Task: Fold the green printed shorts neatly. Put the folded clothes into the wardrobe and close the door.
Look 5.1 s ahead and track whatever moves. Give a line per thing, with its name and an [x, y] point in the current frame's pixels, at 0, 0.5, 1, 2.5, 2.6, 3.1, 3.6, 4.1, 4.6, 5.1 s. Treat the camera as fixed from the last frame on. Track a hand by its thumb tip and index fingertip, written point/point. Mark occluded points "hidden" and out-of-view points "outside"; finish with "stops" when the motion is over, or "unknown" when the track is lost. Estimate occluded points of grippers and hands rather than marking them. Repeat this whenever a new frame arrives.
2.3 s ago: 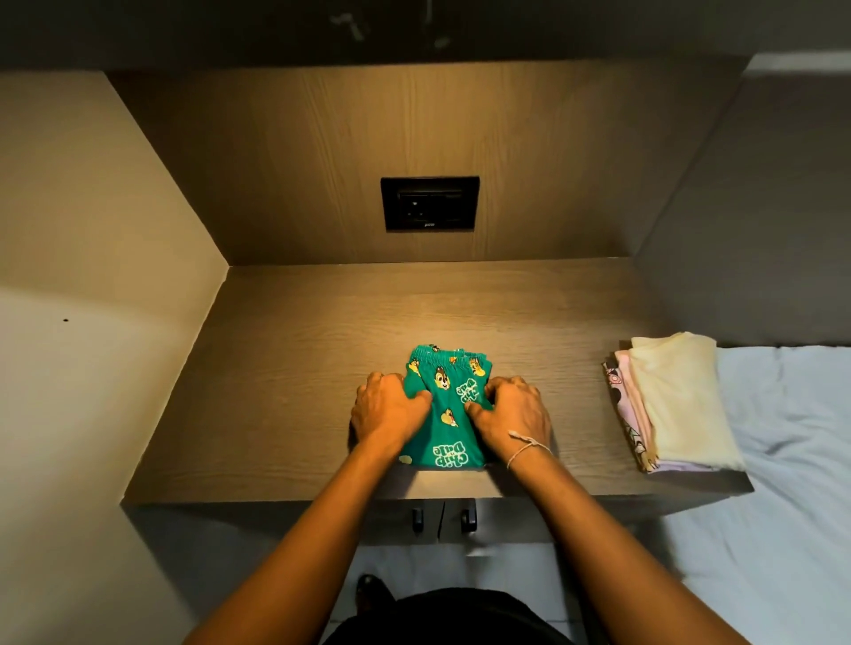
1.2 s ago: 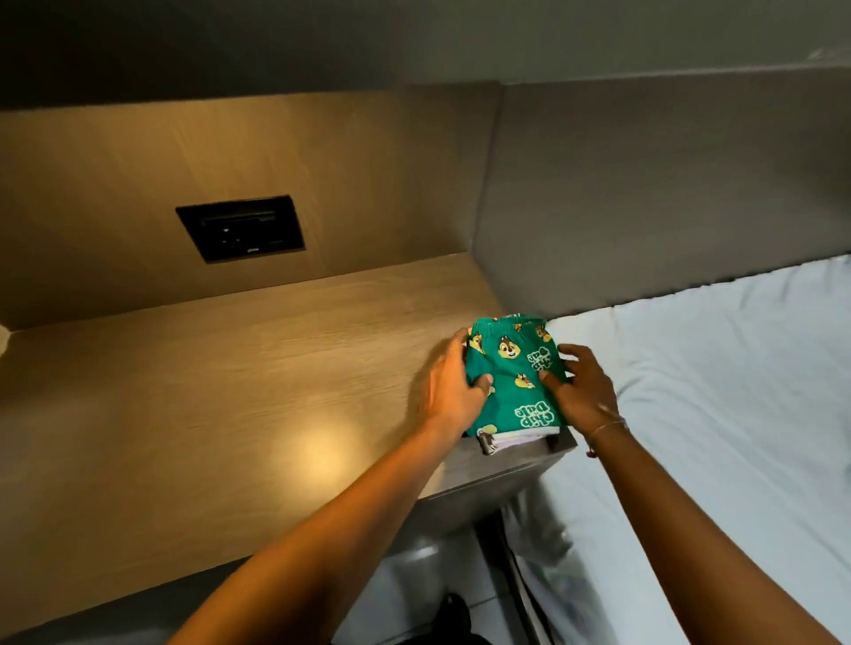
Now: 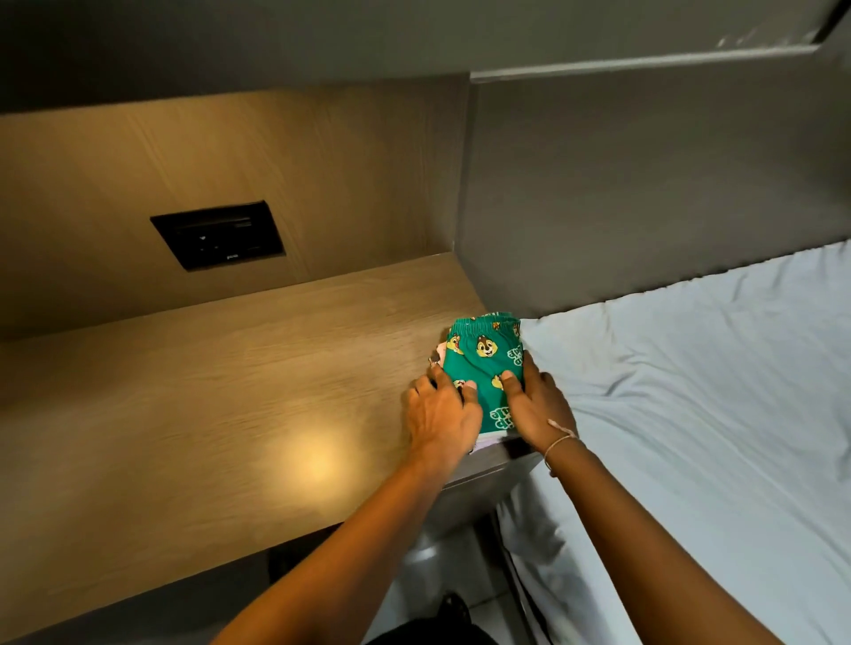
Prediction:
green printed shorts: [485, 372] [443, 378] [244, 443] hidden hidden hidden outside outside outside hidden
stack of folded cream and pink clothes: [489, 439] [445, 452] [262, 524] hidden hidden outside outside outside outside hidden
left hand: [468, 382]/[431, 364] [422, 384]/[397, 351] [226, 456]/[190, 416] unknown
right hand: [508, 372]/[521, 348] [454, 377]/[459, 354] [261, 444]/[296, 389] unknown

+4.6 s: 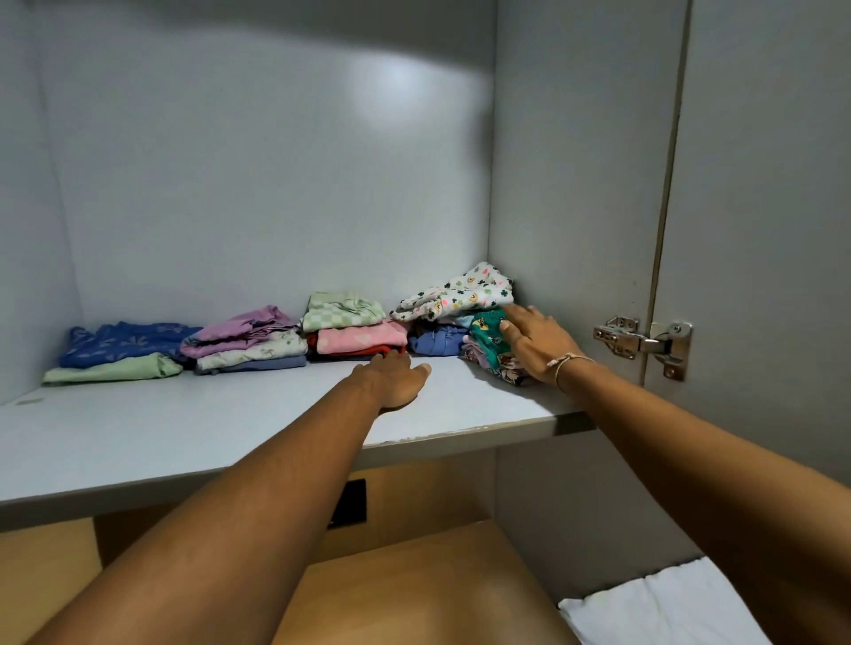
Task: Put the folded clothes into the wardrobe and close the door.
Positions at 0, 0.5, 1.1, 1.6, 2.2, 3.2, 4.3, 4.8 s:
green printed shorts: [492, 335] [696, 400] [696, 400] [696, 400] [696, 400] hidden hidden hidden
stack of folded cream and pink clothes: [492, 363] [681, 419] [681, 419] [681, 419] [681, 419] hidden hidden hidden
brown wardrobe door with black handle: [763, 239] [763, 239] [763, 239] [763, 239] [763, 239] [763, 239] outside outside
left hand: [425, 366]/[404, 350] [241, 375]/[178, 316] unknown
right hand: [505, 322]/[506, 304] [431, 334]/[422, 271] unknown

